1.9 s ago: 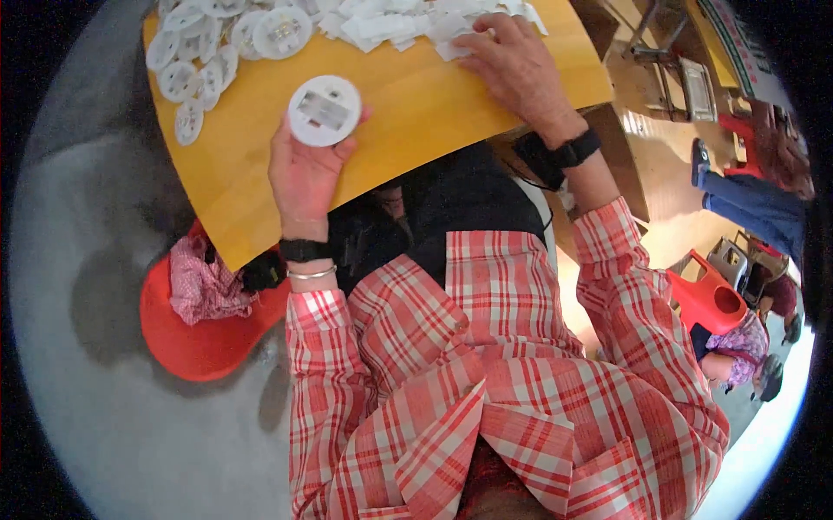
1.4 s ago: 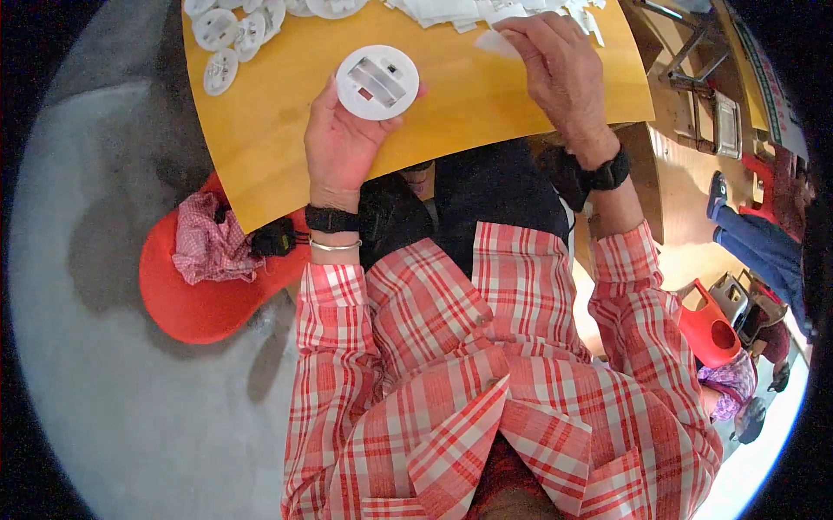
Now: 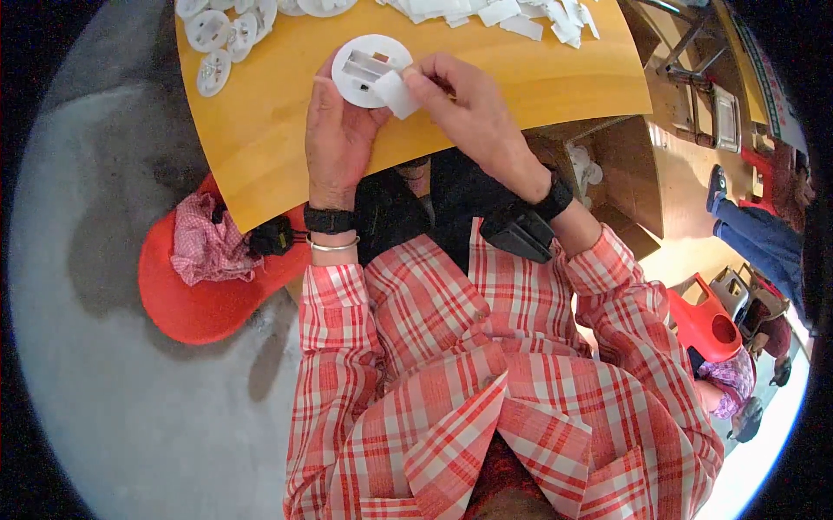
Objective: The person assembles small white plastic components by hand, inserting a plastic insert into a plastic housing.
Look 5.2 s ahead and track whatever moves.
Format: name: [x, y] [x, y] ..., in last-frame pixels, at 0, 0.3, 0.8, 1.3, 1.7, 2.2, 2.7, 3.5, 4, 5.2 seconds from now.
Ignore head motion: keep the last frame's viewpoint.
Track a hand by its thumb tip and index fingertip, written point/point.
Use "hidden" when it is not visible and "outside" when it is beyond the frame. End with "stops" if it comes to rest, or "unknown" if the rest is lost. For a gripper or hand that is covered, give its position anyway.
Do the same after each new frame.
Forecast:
white rectangular plastic insert: [396, 94] [412, 82] [378, 74] [376, 71] [378, 71] [374, 72] [376, 71] [376, 71] [377, 73] [375, 82]
right hand: [410, 77]/[412, 83] [419, 70]/[422, 64] [394, 59]/[406, 51] [391, 59]/[404, 51] [399, 57]/[408, 47] [399, 54]/[406, 44] [400, 48]/[408, 41] [405, 57]/[411, 48] [406, 58]/[410, 48] [405, 79]/[401, 56]

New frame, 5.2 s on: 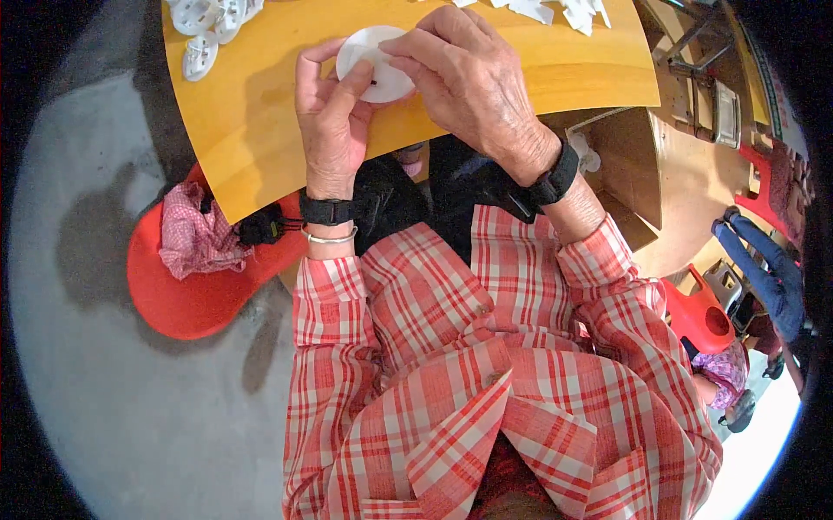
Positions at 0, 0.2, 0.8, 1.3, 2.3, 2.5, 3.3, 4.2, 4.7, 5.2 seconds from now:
round white plastic housing: [376, 64] [370, 57] [381, 53] [382, 53] [384, 54] [385, 57] [375, 59] [748, 106] hidden hidden
white rectangular plastic insert: [376, 62] [370, 58] [382, 54] [383, 53] [390, 53] [393, 57] [384, 58] [747, 119] hidden hidden
left hand: [361, 66]/[345, 45] [357, 57]/[342, 37] [362, 49]/[368, 39] [361, 45]/[366, 38] [376, 32]/[380, 40] stops
right hand: [410, 59]/[407, 34] [418, 54]/[429, 23] [403, 59]/[411, 34] [399, 59]/[408, 30] [414, 66]/[414, 16] [408, 71]/[411, 24] [399, 65]/[405, 30] [749, 139]/[741, 82] unknown

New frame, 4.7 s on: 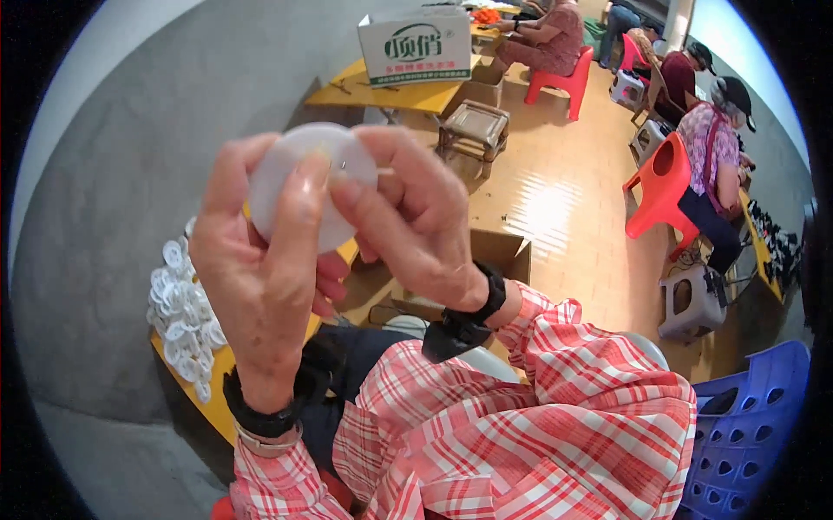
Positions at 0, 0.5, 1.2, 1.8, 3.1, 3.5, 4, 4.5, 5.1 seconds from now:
round white plastic housing: [314, 187] [307, 201] [289, 215] [340, 221] hidden hidden hidden hidden hidden
white rectangular plastic insert: [327, 186] [320, 202] [295, 215] [340, 221] hidden hidden hidden hidden hidden
round white plastic housing: hidden hidden hidden hidden [220, 340] [228, 354] [252, 371] stops
white rectangular plastic insert: hidden hidden hidden hidden hidden hidden hidden [257, 307] [247, 337]
left hand: [305, 165]/[302, 163] [300, 169]/[288, 163] [280, 201]/[275, 191] [232, 286]/[240, 284] [235, 344]/[204, 332] [212, 359]/[224, 348] [235, 384]/[249, 357] stops
right hand: [339, 191]/[338, 161] [338, 208]/[337, 172] [322, 217]/[316, 185] [354, 221]/[352, 214] [447, 233]/[449, 230] [299, 266]/[293, 261] [256, 308]/[245, 295] [260, 311]/[253, 302] [242, 329]/[252, 324]

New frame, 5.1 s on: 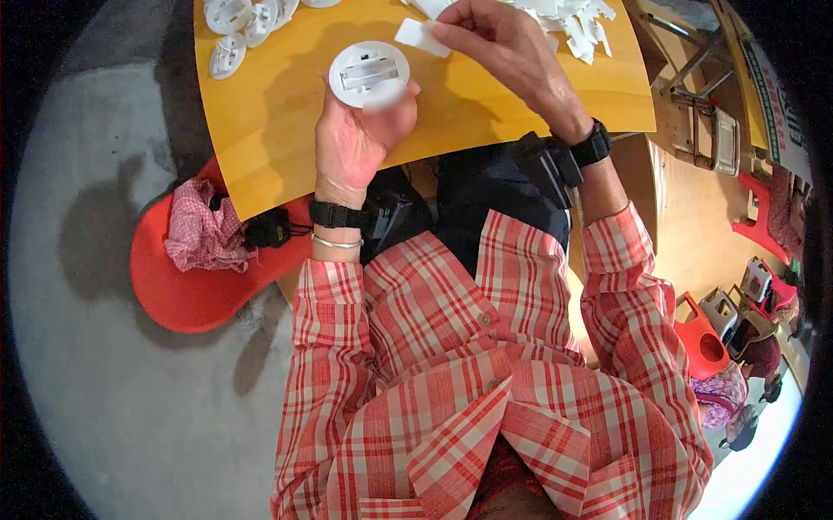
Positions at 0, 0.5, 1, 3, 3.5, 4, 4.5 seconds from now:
round white plastic housing: [368, 75] [388, 87] [405, 75] [407, 69] [411, 69] [411, 69] hidden
white rectangular plastic insert: [423, 38] [413, 77] [414, 60] stops
left hand: [314, 76]/[387, 61] [383, 118]/[375, 49] [385, 95]/[381, 46] [391, 95]/[380, 54] stops
right hand: [434, 26]/[445, 28] [434, 71]/[425, 78] [435, 63]/[434, 68] [442, 56]/[445, 44] [445, 55]/[452, 45] stops

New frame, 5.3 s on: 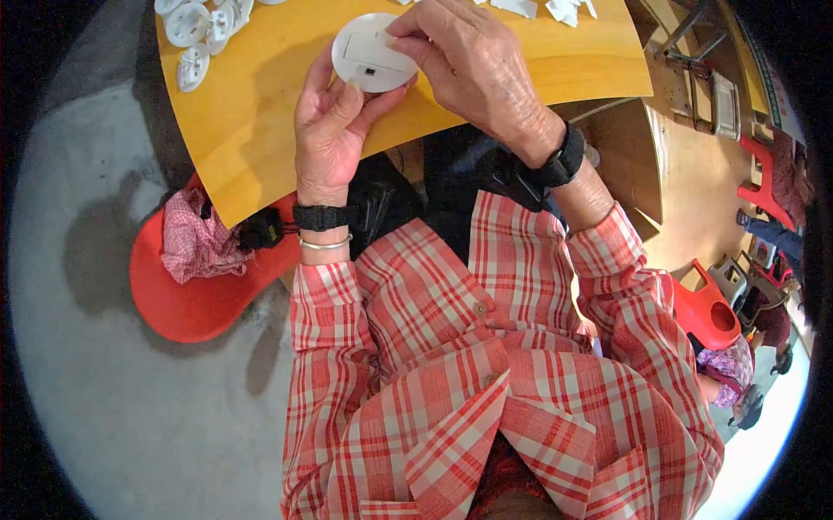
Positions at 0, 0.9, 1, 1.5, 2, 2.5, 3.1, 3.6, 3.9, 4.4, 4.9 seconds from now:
round white plastic housing: hidden hidden hidden [373, 59] [377, 53] [377, 25] [384, 41] [383, 53] [403, 58] [617, 44] [604, 161]
white rectangular plastic insert: [372, 49] [378, 54] [377, 54] [376, 58] [375, 53] [376, 24] [387, 41] [386, 50] [405, 59] [617, 44] [604, 161]
right hand: [397, 36]/[410, 23] [406, 37]/[416, 29] [403, 37]/[414, 29] [410, 61]/[405, 37] [401, 50]/[410, 34] [374, 13]/[396, 8] [400, 38]/[405, 12] [393, 66]/[407, 38] [417, 61]/[422, 43] [625, 54]/[624, 44] [606, 164]/[600, 164]

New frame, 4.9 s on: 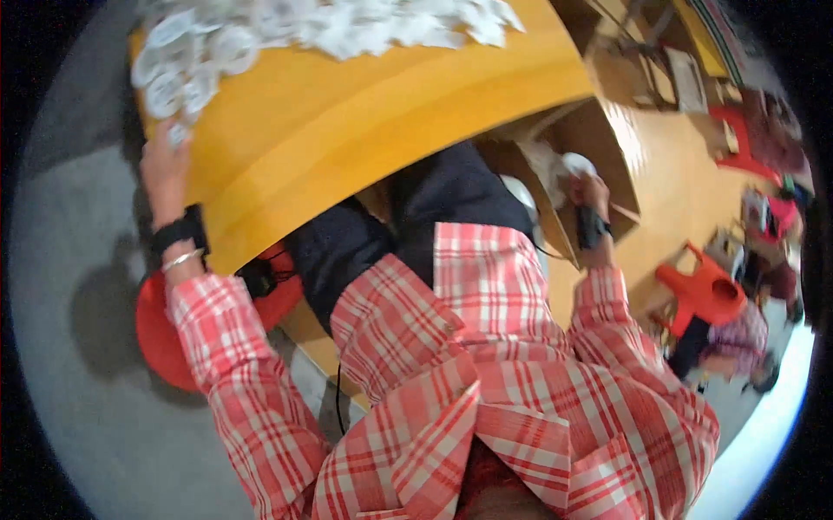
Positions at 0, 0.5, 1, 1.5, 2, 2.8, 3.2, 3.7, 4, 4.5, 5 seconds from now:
round white plastic housing: [177, 133] [247, 111] [324, 117] [319, 120] [325, 118] [322, 115] stops
left hand: [182, 136]/[170, 123] [193, 125]/[221, 100] [278, 134]/[299, 108] [271, 140]/[294, 110] [283, 143]/[295, 102] [299, 143]/[293, 98] unknown
right hand: [579, 171]/[573, 173] [564, 183]/[560, 189] [614, 81]/[617, 75] [433, 23]/[431, 4] [429, 30]/[434, 17] [335, 98]/[343, 87] [341, 103]/[351, 94] [337, 95]/[351, 92] [338, 94]/[351, 88] [336, 94]/[348, 87] [342, 105]/[351, 95]

